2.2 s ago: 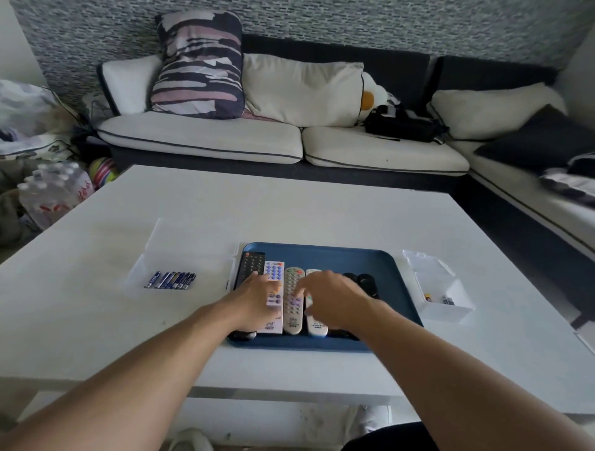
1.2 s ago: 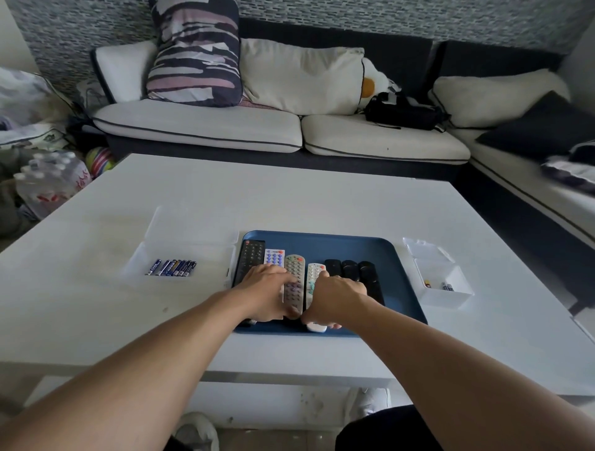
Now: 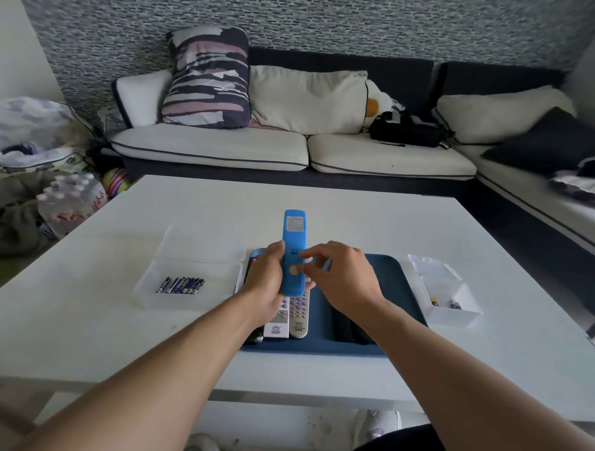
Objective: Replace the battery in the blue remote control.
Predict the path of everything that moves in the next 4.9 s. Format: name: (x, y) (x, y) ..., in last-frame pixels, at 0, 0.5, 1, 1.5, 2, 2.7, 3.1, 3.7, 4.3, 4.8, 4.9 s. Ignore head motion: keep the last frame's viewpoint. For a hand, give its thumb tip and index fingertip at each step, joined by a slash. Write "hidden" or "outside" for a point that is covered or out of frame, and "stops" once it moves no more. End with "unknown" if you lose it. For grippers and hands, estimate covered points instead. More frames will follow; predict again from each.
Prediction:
blue and white remote control: (294, 253) (297, 253) (299, 258) (280, 257) (290, 257) (294, 254) (291, 252) (294, 262) (296, 255) (301, 265) (302, 265)
blue battery cover: (294, 270) (295, 269) (294, 276) (303, 329) (311, 368) (320, 368) stops
red battery: hidden hidden hidden (282, 273) (293, 274) (295, 271) (293, 272) (292, 283) (295, 274) hidden hidden
red battery: hidden hidden hidden (276, 273) (288, 273) (290, 270) (289, 271) (288, 282) (290, 275) hidden hidden
left hand: (283, 243)/(302, 247) (284, 245)/(301, 246) (288, 249)/(305, 253) (269, 248)/(284, 252) (281, 256)/(296, 252) (288, 249)/(302, 247) (279, 251)/(297, 246) (287, 259)/(300, 253) (290, 253)/(303, 251) (294, 256)/(307, 268) (294, 258)/(309, 269)
right hand: (297, 265)/(301, 257) (298, 260)/(300, 242) (293, 271)/(302, 258) (304, 333)/(313, 322) (302, 366)/(321, 360) (318, 280)/(324, 287) (298, 264)/(293, 264) (296, 263)/(298, 269) (302, 259)/(299, 265) (293, 284)/(288, 286) (293, 285)/(286, 286)

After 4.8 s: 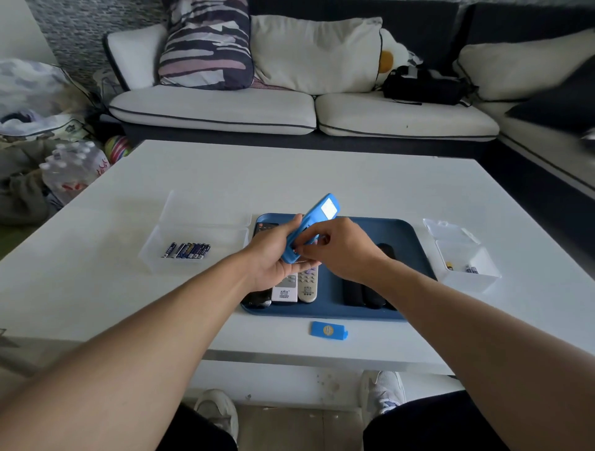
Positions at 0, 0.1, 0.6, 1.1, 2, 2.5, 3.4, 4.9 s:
blue and white remote control: (310, 228) (311, 228) (312, 231) (305, 235) (314, 241) (336, 247) (333, 282) (333, 282)
left hand: (302, 218)/(316, 230) (302, 220)/(318, 232) (303, 227)/(319, 236) (296, 231)/(312, 235) (306, 238)/(316, 243) (306, 253)/(307, 232) (304, 268)/(317, 247) (358, 247)/(362, 230)
right hand: (301, 247)/(296, 249) (301, 248)/(293, 249) (302, 251)/(296, 248) (309, 231)/(310, 231) (307, 269)/(316, 254) (327, 271)/(337, 257) (336, 283)/(339, 277) (470, 262)/(461, 261)

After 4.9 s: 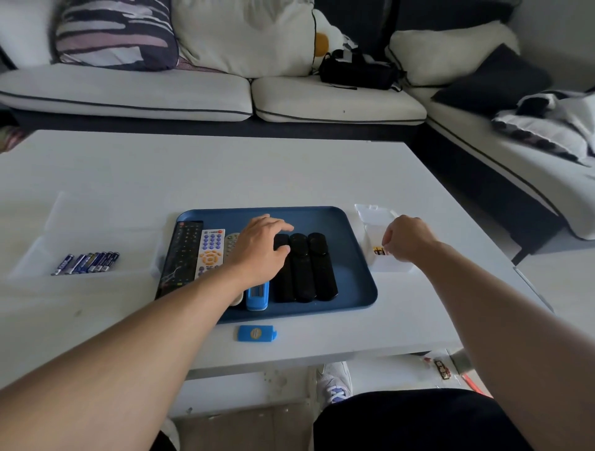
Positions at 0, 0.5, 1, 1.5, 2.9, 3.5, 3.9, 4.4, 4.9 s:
blue and white remote control: (258, 290) (258, 290) (258, 290) (258, 290) (258, 290) (258, 290) (254, 273) (244, 245) (204, 232)
dark blue battery: hidden hidden hidden hidden (273, 215) hidden hidden hidden (273, 228)
dark blue battery: hidden hidden hidden hidden (268, 214) hidden hidden hidden (281, 237)
left hand: (286, 240)/(290, 222) (250, 241)/(260, 226) (107, 236)/(106, 206) (29, 269)/(23, 250) (150, 209)/(149, 189) (263, 302)/(244, 235) (261, 308)/(241, 233) (261, 244)/(259, 244) (216, 214)/(232, 223)
right hand: (397, 244)/(390, 243) (301, 232)/(295, 239) (196, 250)/(188, 255) (127, 252)/(108, 251) (255, 204)/(252, 203) (269, 236)/(269, 240) (257, 235)/(268, 243) (256, 195)/(275, 213) (269, 218)/(257, 222)

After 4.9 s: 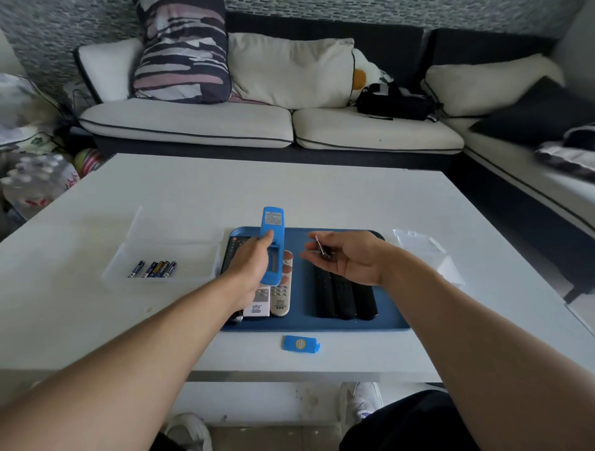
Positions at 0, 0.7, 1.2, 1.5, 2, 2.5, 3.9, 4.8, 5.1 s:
blue and white remote control: (271, 245) (267, 242) (277, 234) (279, 234) (266, 230) (258, 230) (245, 226) (250, 232) (257, 236)
dark blue battery: (320, 246) (284, 242) (280, 254) (286, 254) (278, 246) (274, 244) (271, 239) (274, 250) (277, 253)
dark blue battery: (327, 255) hidden hidden hidden hidden (304, 229) (267, 246) (267, 254) (271, 257)
left hand: (271, 231)/(283, 240) (267, 227)/(284, 236) (271, 223)/(292, 232) (283, 232)/(294, 232) (271, 230)/(282, 229) (266, 237)/(274, 231) (265, 231)/(261, 228) (270, 243)/(269, 233) (276, 248)/(274, 237)
right hand: (317, 238)/(306, 241) (288, 231)/(291, 232) (277, 243)/(281, 236) (277, 248)/(297, 228) (312, 230)/(301, 227) (296, 225)/(296, 221) (273, 253)/(282, 245) (271, 258)/(287, 246) (278, 260)/(289, 252)

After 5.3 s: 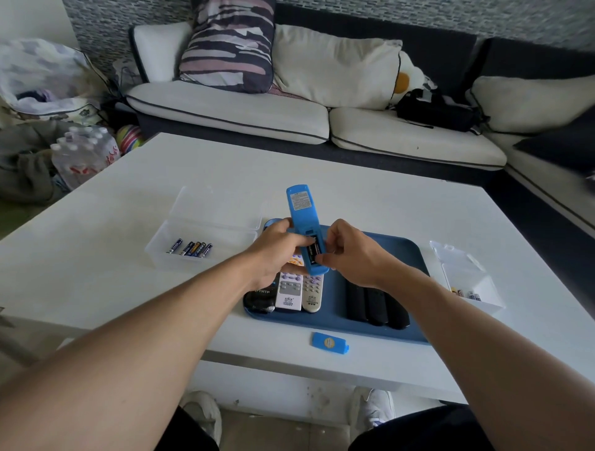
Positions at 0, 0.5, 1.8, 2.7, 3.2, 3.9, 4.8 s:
blue and white remote control: (308, 229) (303, 234) (317, 236) (330, 239) (336, 236) (336, 241) (343, 271)
blue battery cover: (330, 343) (330, 343) (351, 239) (335, 252) (336, 256) hidden hidden
left hand: (311, 240)/(316, 232) (308, 242)/(311, 234) (315, 228)/(326, 238) (323, 231)/(343, 238) (331, 223)/(349, 235) (349, 237)/(347, 239) (302, 264)/(312, 246)
right hand: (317, 257)/(330, 247) (313, 279)/(325, 281) (349, 241)/(347, 233) (330, 248)/(337, 239) (335, 253)/(366, 242) (355, 250)/(364, 255) (349, 286)/(344, 286)

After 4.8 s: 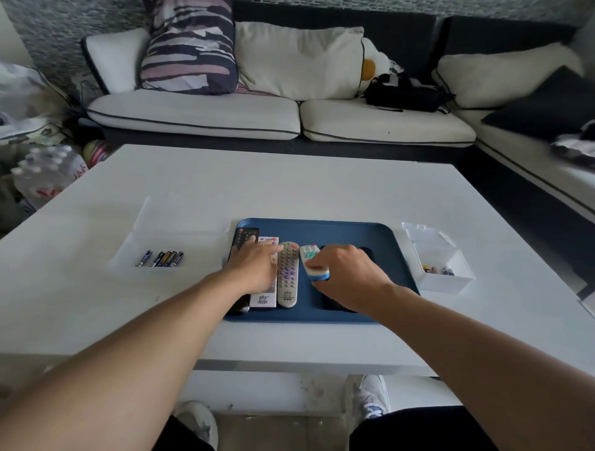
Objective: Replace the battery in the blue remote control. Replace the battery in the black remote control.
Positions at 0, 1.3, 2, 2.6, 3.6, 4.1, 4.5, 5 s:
blue and white remote control: (314, 263) (308, 274) stops
slim black remote control: (332, 301) (332, 301) (321, 280) (331, 279) (283, 216) (286, 215) (280, 216) (270, 215)
left hand: (274, 261)/(284, 242) (315, 291)/(315, 258) (313, 297)/(315, 267) (314, 294)/(316, 267) (292, 222)/(294, 218) (302, 226)/(297, 221) (299, 228)/(293, 221) (292, 226)/(281, 213)
right hand: (320, 277)/(315, 278) (334, 291)/(335, 289) (319, 306)/(348, 298) (332, 303)/(345, 315) (317, 227)/(334, 234) (315, 231)/(320, 240) (311, 232)/(315, 240) (304, 234)/(310, 231)

